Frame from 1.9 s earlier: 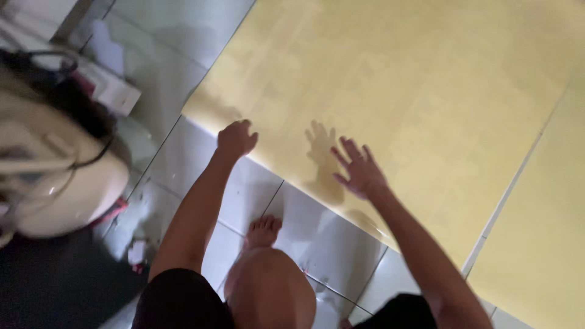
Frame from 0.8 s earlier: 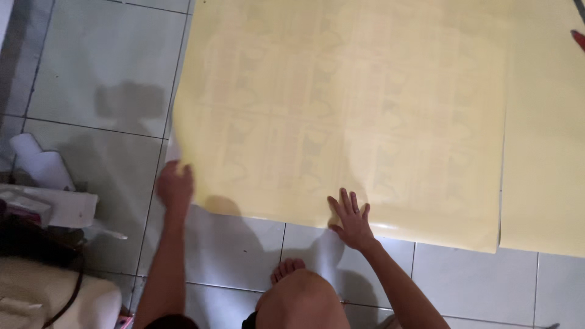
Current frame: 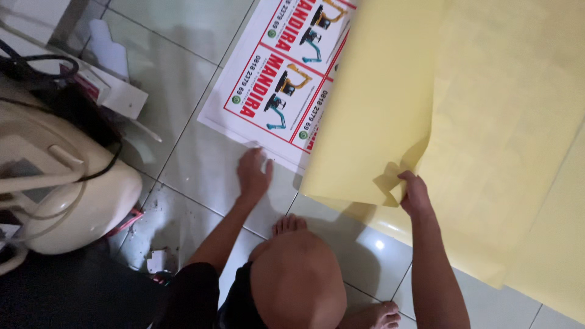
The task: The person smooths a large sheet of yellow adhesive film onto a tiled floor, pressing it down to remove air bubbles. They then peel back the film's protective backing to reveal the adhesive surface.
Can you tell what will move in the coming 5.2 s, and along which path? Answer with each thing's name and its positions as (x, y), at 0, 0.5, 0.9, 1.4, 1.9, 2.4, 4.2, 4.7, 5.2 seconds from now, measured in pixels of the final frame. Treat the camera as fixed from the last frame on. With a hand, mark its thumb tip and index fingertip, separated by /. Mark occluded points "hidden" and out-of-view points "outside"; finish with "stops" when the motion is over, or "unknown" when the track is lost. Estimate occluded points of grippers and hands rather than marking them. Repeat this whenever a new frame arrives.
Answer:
large glossy yellow film sheet: (439, 119) (457, 135) (467, 133) (463, 125) (462, 119) (446, 118) (387, 98) (343, 86) (355, 87)
left hand: (275, 161)/(266, 148) (304, 184)/(297, 165) (306, 185)/(299, 165) (357, 238)/(370, 214) (365, 203)/(375, 191) (356, 197)/(368, 185) (213, 132)/(207, 136) (272, 200)/(268, 205) (307, 227)/(306, 224)
right hand: (397, 175)/(398, 168) (424, 190)/(428, 183) (439, 199)/(441, 198) (420, 191)/(414, 190) (384, 165)/(379, 161) (407, 173)/(381, 165) (414, 210)/(446, 212) (418, 215)/(446, 239) (417, 218)/(446, 236)

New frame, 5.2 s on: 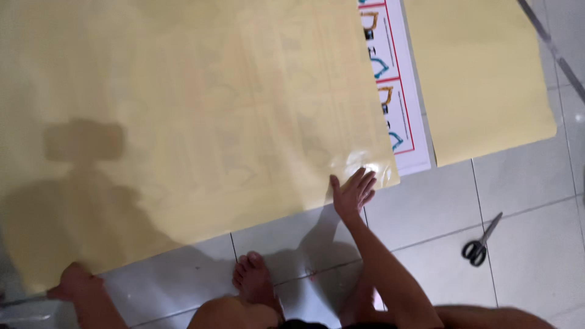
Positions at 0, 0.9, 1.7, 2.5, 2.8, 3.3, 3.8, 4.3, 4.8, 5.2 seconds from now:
large glossy yellow film sheet: (192, 114) (231, 99) (198, 84) (233, 93) (243, 89) (241, 91) (237, 86) (235, 89) (236, 99) (238, 107)
white printed excavator sticker sheet: (395, 87) (395, 87) (393, 82) (253, 87) (241, 89) (237, 91) (235, 86) (231, 89) (231, 99) (230, 108)
left hand: (254, 264)/(250, 262) (237, 208)/(220, 187) (224, 226)/(209, 204) (273, 213)/(259, 192) (240, 201)/(232, 186) (104, 213)/(70, 225) (98, 214)/(66, 231) (89, 215)/(56, 233) (98, 243)/(65, 250) (93, 252)/(76, 252)
right hand: (333, 180)/(366, 173) (388, 171)/(400, 171) (396, 170)/(428, 167) (401, 166)/(431, 165) (396, 169)/(426, 163) (400, 171)/(420, 167) (403, 166)/(429, 165) (412, 167)/(435, 171) (412, 186)/(433, 184) (426, 198)/(435, 193)

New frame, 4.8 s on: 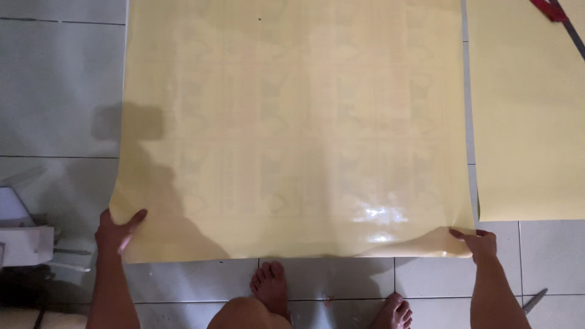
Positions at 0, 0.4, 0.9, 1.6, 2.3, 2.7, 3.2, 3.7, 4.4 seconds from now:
large glossy yellow film sheet: (295, 114) (295, 122) (286, 132) (287, 132) (291, 129) (290, 117) (293, 124) (300, 134) (297, 133)
white printed excavator sticker sheet: (295, 114) (292, 122) (291, 132) (293, 132) (291, 129) hidden hidden hidden (300, 146)
left hand: (146, 216)/(117, 215) (141, 222)/(126, 219) (140, 253)/(131, 240) (142, 247)/(116, 230) (141, 242)/(113, 229) (139, 195)/(108, 196) (136, 217)/(118, 211) (240, 228)/(241, 233) (305, 202)/(300, 217)
right hand: (449, 234)/(472, 238) (463, 250)/(473, 248) (468, 271)/(474, 255) (460, 254)/(466, 245) (457, 252)/(466, 246) (459, 212)/(471, 228) (468, 222)/(458, 219) (412, 219)/(413, 215) (364, 200)/(360, 216)

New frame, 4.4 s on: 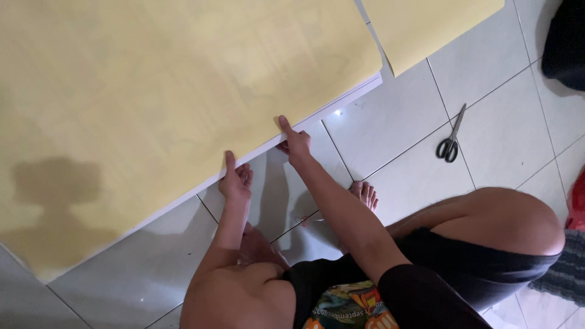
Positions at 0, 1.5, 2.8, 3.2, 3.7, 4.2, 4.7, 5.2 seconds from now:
large glossy yellow film sheet: (169, 87) (162, 93) (147, 83) (146, 81) (167, 77) (168, 77) (145, 68) (156, 75)
white printed excavator sticker sheet: (183, 101) hidden (147, 83) (153, 81) (161, 79) (168, 77) (145, 68) (156, 75)
left hand: (228, 154)/(235, 170) (172, 200)/(170, 202) (7, 276)/outside (25, 276)/(11, 281) (34, 273)/(31, 274) (41, 291)/(40, 291) (35, 281)/(29, 283) (43, 283)/(37, 287)
right hand: (281, 118)/(289, 134) (276, 138)/(281, 134) (274, 140)/(277, 136) (306, 116)/(301, 121) (354, 95)/(353, 104) (351, 98)/(351, 106) (352, 95)/(352, 100) (353, 102)/(358, 108)

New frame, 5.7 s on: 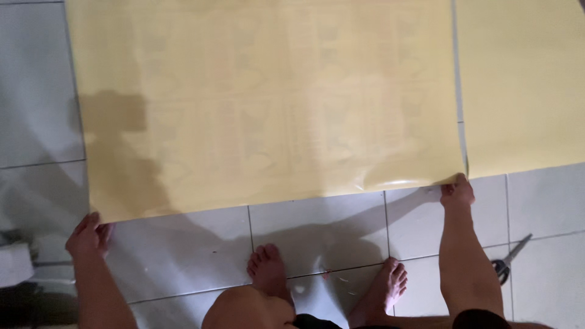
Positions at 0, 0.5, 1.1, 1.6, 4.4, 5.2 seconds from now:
large glossy yellow film sheet: (270, 91) (266, 88) (265, 91) (277, 97) (355, 101) (321, 82)
white printed excavator sticker sheet: (270, 91) (266, 88) (265, 91) hidden (355, 101) hidden
left hand: (100, 211)/(93, 213) (99, 215)/(94, 218) (98, 239)/(89, 233) (175, 277)/(176, 274) (168, 157)/(171, 150) (283, 300)/(234, 305)
right hand: (458, 175)/(460, 181) (465, 173)/(450, 171) (347, 189)/(352, 186) (402, 162)/(406, 156) (399, 259)/(395, 265) outside

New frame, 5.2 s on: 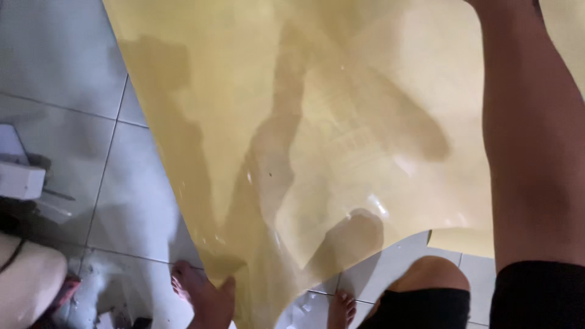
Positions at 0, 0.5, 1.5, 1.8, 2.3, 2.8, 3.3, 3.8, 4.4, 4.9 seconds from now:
large glossy yellow film sheet: (315, 123) (246, 149) (267, 142) (264, 147) (289, 155) (296, 150) (287, 146) (271, 138) stops
white printed excavator sticker sheet: hidden hidden (268, 134) (266, 139) (289, 155) (296, 150) (287, 146) (271, 138) stops
left hand: (232, 285)/(192, 274) (242, 306)/(234, 303) (255, 293)/(257, 274) (262, 287)/(261, 276) (168, 242)/(169, 238) (167, 244)/(165, 257) (116, 233)/(100, 229) (93, 219)/(78, 230) (95, 227)/(87, 225) (102, 228)/(94, 223)
right hand: (343, 13)/(366, 10) (282, 48)/(294, 4) (371, 277)/(349, 280) (365, 277)/(365, 271) (408, 278)/(421, 278) (414, 297)/(424, 290) (413, 278)/(424, 270) (407, 262)/(416, 254) (404, 276)/(413, 272) (405, 274)/(413, 272)

